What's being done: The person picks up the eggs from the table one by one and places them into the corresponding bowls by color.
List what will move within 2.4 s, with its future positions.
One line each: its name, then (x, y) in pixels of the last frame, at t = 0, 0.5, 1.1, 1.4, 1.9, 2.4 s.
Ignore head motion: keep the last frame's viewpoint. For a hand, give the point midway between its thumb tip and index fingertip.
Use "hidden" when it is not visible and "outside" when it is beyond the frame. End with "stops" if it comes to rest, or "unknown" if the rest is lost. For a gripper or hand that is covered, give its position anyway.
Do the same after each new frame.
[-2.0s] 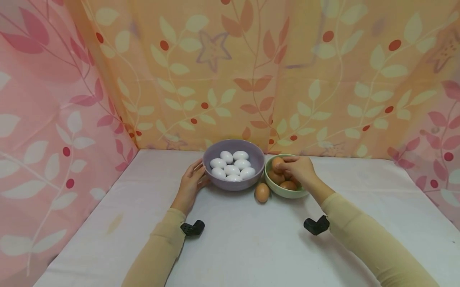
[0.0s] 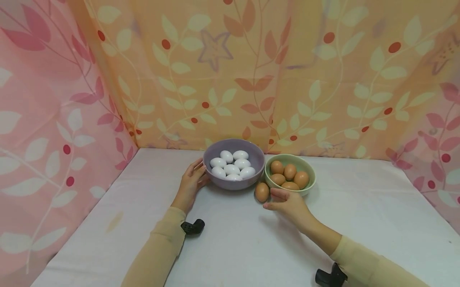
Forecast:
brown egg: (262, 192) (258, 192) (253, 196) (249, 199) (261, 181) (275, 167)
right hand: (267, 198) (261, 198) (253, 194) (250, 196) (263, 177) (278, 163)

